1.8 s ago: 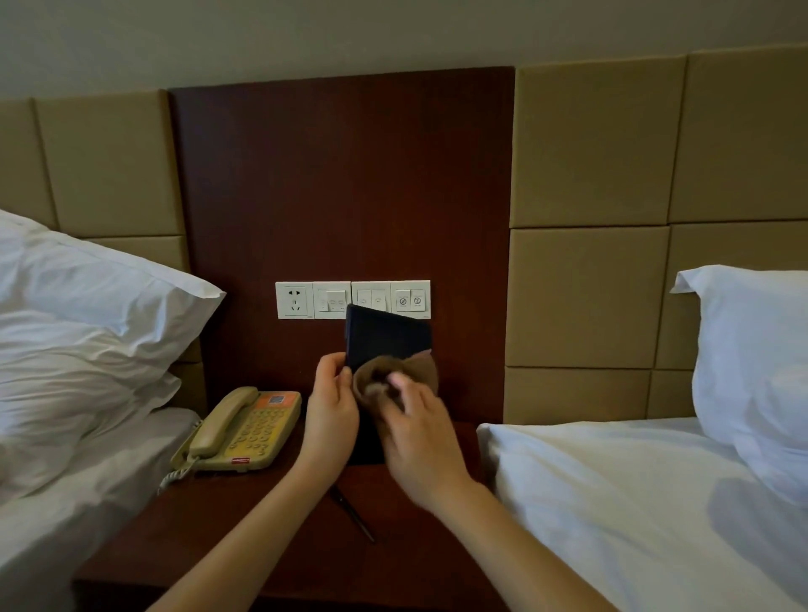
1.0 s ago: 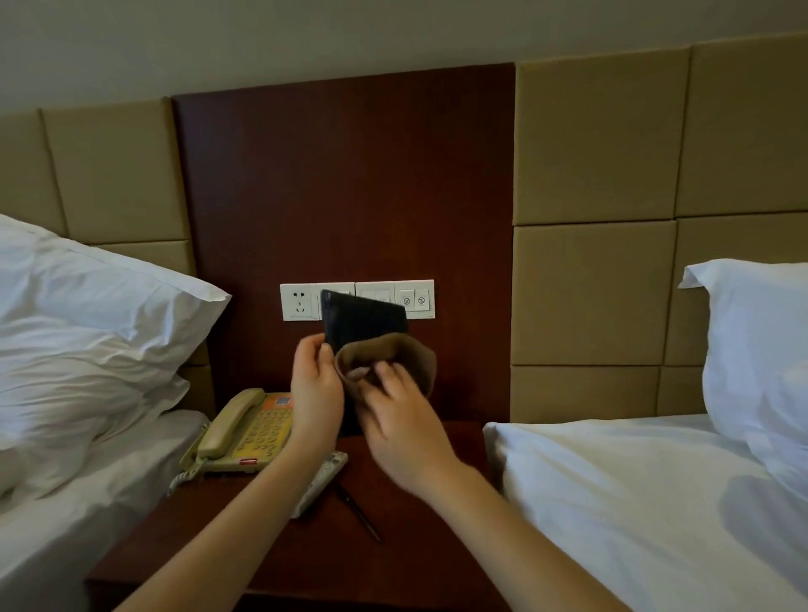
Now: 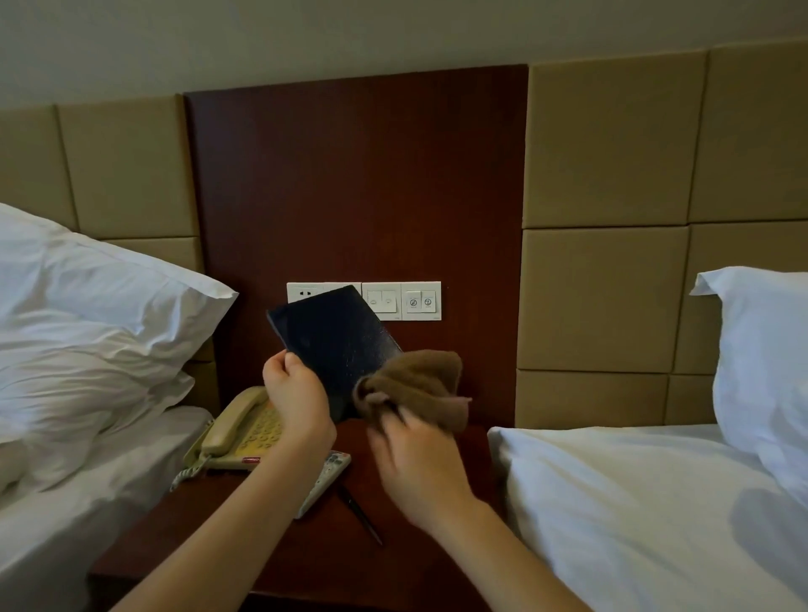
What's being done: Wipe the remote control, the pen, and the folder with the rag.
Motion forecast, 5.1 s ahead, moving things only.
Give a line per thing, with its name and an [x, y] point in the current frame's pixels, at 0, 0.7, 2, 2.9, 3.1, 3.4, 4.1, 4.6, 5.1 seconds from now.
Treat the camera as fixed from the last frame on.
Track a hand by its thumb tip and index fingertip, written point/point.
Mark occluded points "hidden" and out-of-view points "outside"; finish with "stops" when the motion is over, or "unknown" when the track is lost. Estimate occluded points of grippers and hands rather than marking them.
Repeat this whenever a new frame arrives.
dark blue folder: [343, 353] [373, 393] [405, 400] [385, 415] [404, 425] [418, 426] [443, 409] [369, 388] [391, 415]
brown rag: [414, 387] [416, 379] [478, 332] [392, 356] [426, 363] [354, 339] [352, 362] [478, 383] [441, 418]
left hand: [287, 355]/[294, 346] [315, 372]/[336, 372] [364, 418]/[371, 414] [356, 428]/[361, 401] [376, 432]/[373, 404] [381, 416]/[386, 390] [392, 426]/[392, 399] [336, 438]/[360, 384] [355, 384]/[334, 372]
right hand: [366, 423]/[360, 410] [416, 364]/[409, 358] [480, 335]/[478, 345] [399, 358]/[394, 360] [432, 360]/[438, 379] [364, 332]/[376, 348] [365, 348]/[370, 364] [502, 334]/[482, 347] [430, 400]/[429, 369]

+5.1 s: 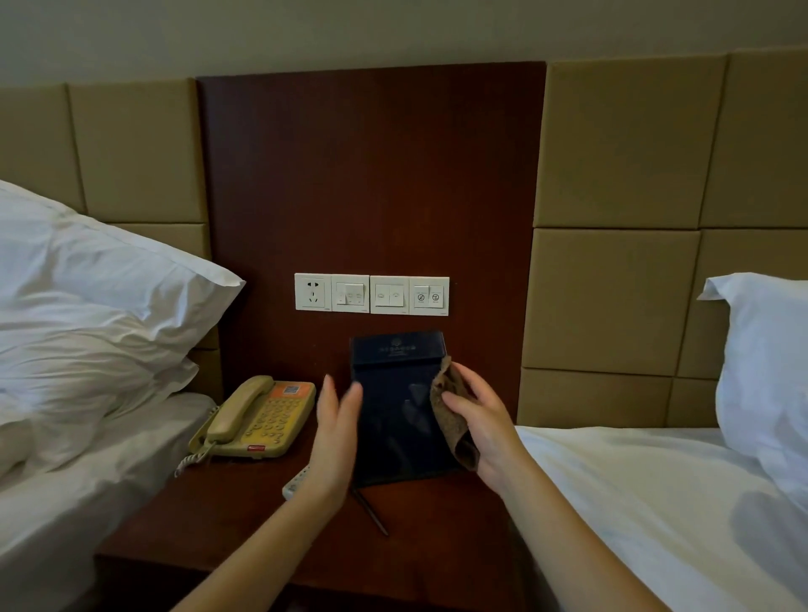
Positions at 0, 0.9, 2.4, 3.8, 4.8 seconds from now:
dark blue folder: [403, 408] [388, 404] [400, 471] [318, 460] [391, 465]
brown rag: [452, 413] [452, 380] [428, 429] [463, 491] [485, 543]
left hand: [370, 376]/[346, 363] [356, 368]/[379, 366] [376, 416]/[400, 428] [307, 421]/[301, 427] [360, 464]/[366, 470]
right hand: [441, 394]/[441, 364] [407, 394]/[408, 371] [424, 386]/[428, 402] [433, 495]/[425, 475] [439, 546]/[424, 513]

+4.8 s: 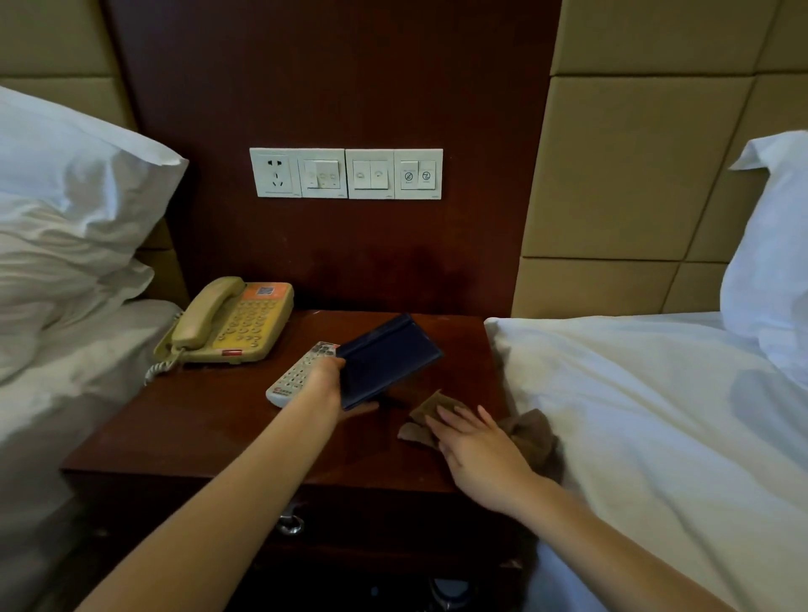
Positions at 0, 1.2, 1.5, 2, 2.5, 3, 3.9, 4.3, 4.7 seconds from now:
dark blue folder: [384, 361] [270, 325] [304, 338] [192, 312] [314, 380] [361, 435] [359, 386] [285, 383] [291, 388]
brown rag: [486, 429] [354, 449] [463, 434] [402, 446] [410, 439] [485, 388] [475, 346] [442, 328] [410, 364]
left hand: [349, 361]/[357, 367] [230, 312]/[240, 327] [260, 320]/[274, 333] [125, 305]/[153, 310] [284, 342]/[294, 355] [347, 380]/[347, 397] [361, 331]/[353, 344] [279, 348]/[273, 322] [276, 350]/[272, 334]
right hand: [440, 435]/[422, 405] [322, 468]/[299, 439] [428, 439]/[406, 415] [335, 467]/[344, 428] [364, 449]/[338, 427] [463, 384]/[455, 362] [455, 341]/[449, 326] [417, 327]/[408, 318] [384, 372]/[366, 361]

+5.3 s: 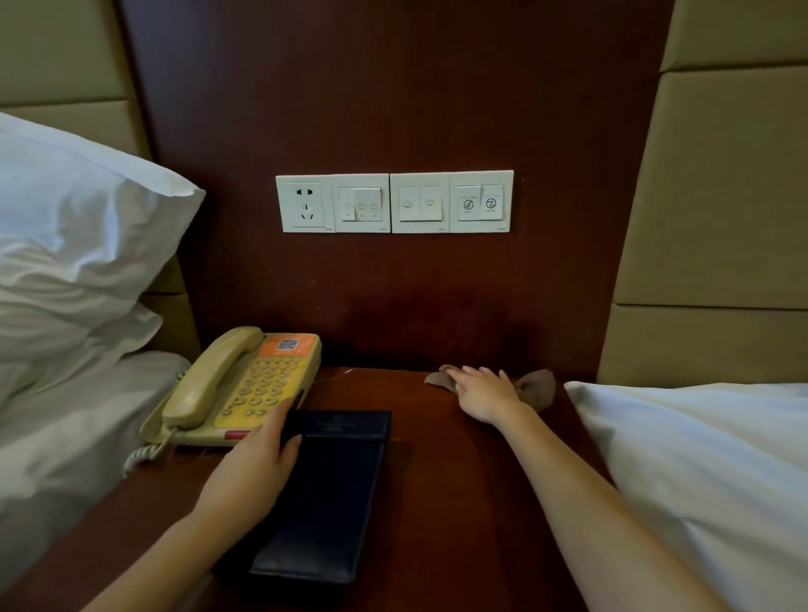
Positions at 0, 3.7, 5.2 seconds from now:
dark blue folder: [318, 492] [533, 427] [533, 417]
brown rag: [499, 385] [489, 502] [463, 518]
left hand: [301, 427]/[291, 385] [479, 398]/[449, 377] [488, 418]/[469, 387]
right hand: [459, 380]/[451, 367] [405, 527]/[397, 501] [568, 447]/[570, 403]

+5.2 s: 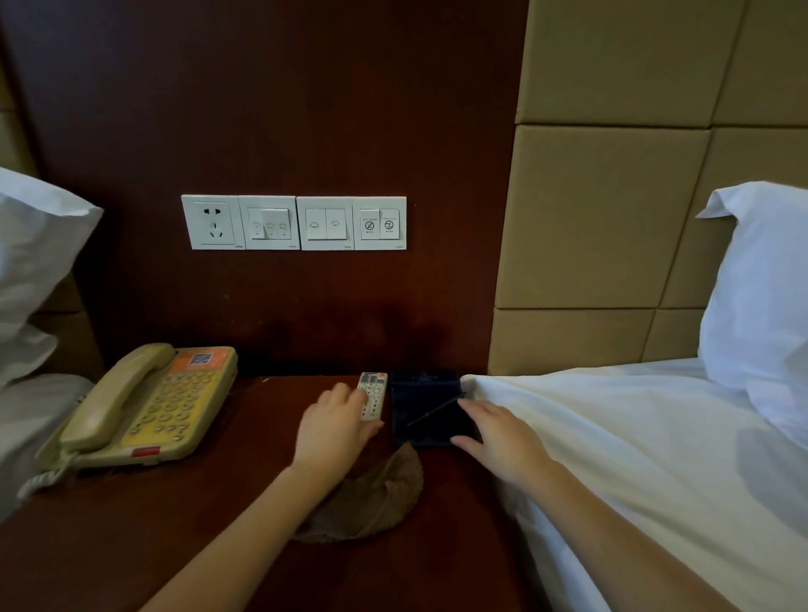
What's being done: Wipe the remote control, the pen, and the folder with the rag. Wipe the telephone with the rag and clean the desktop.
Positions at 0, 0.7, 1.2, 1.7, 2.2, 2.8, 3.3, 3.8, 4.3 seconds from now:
brown rag: [366, 501] [366, 501] [322, 507] [356, 502] [253, 507] [235, 489] [213, 443] [213, 443] [213, 419]
beige telephone handset: [116, 395] [116, 395] [116, 395] [116, 395] [116, 395] [116, 395] [116, 395] [113, 395] [94, 389]
left hand: [384, 413]/[370, 388] [377, 420]/[368, 398] [316, 424]/[323, 419] [153, 557]/[163, 522] outside [23, 438]/[18, 419] [54, 398]/[55, 437] [93, 373]/[80, 394] [110, 409]/[89, 398]
right hand: [450, 431]/[456, 394] [393, 431]/[381, 401] [347, 501]/[359, 485] [356, 512]/[373, 488] [225, 523]/[249, 473] [236, 493]/[276, 453] [216, 379]/[236, 375] [240, 375]/[255, 371] [281, 368]/[286, 363]

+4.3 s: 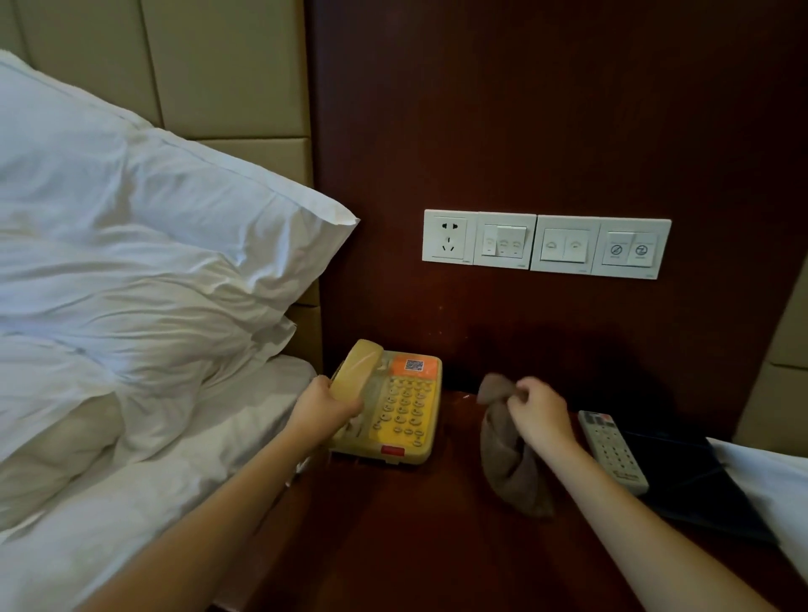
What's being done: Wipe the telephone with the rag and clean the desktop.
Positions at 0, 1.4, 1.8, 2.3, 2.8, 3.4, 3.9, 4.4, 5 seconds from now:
brown rag: [508, 444] [334, 331] [323, 361] [289, 356] [310, 431] [357, 438] [371, 387] [391, 374] [425, 350]
beige telephone handset: [350, 381] [329, 422] [324, 426] [346, 349] hidden hidden [338, 381] [360, 406] [360, 388]
left hand: [363, 403]/[340, 388] [273, 361]/[344, 384] [270, 365]/[346, 387] [294, 348]/[334, 348] [284, 348]/[356, 362] [305, 347]/[365, 362] [300, 350]/[351, 361] [324, 358]/[379, 359] [360, 379]/[368, 354]
right hand: [511, 393]/[510, 387] [374, 336]/[363, 308] [360, 334]/[355, 316] [297, 375]/[303, 332] [333, 359]/[336, 334] [326, 350]/[325, 342] [332, 345]/[330, 312] [377, 315]/[370, 296] [378, 296]/[375, 295]

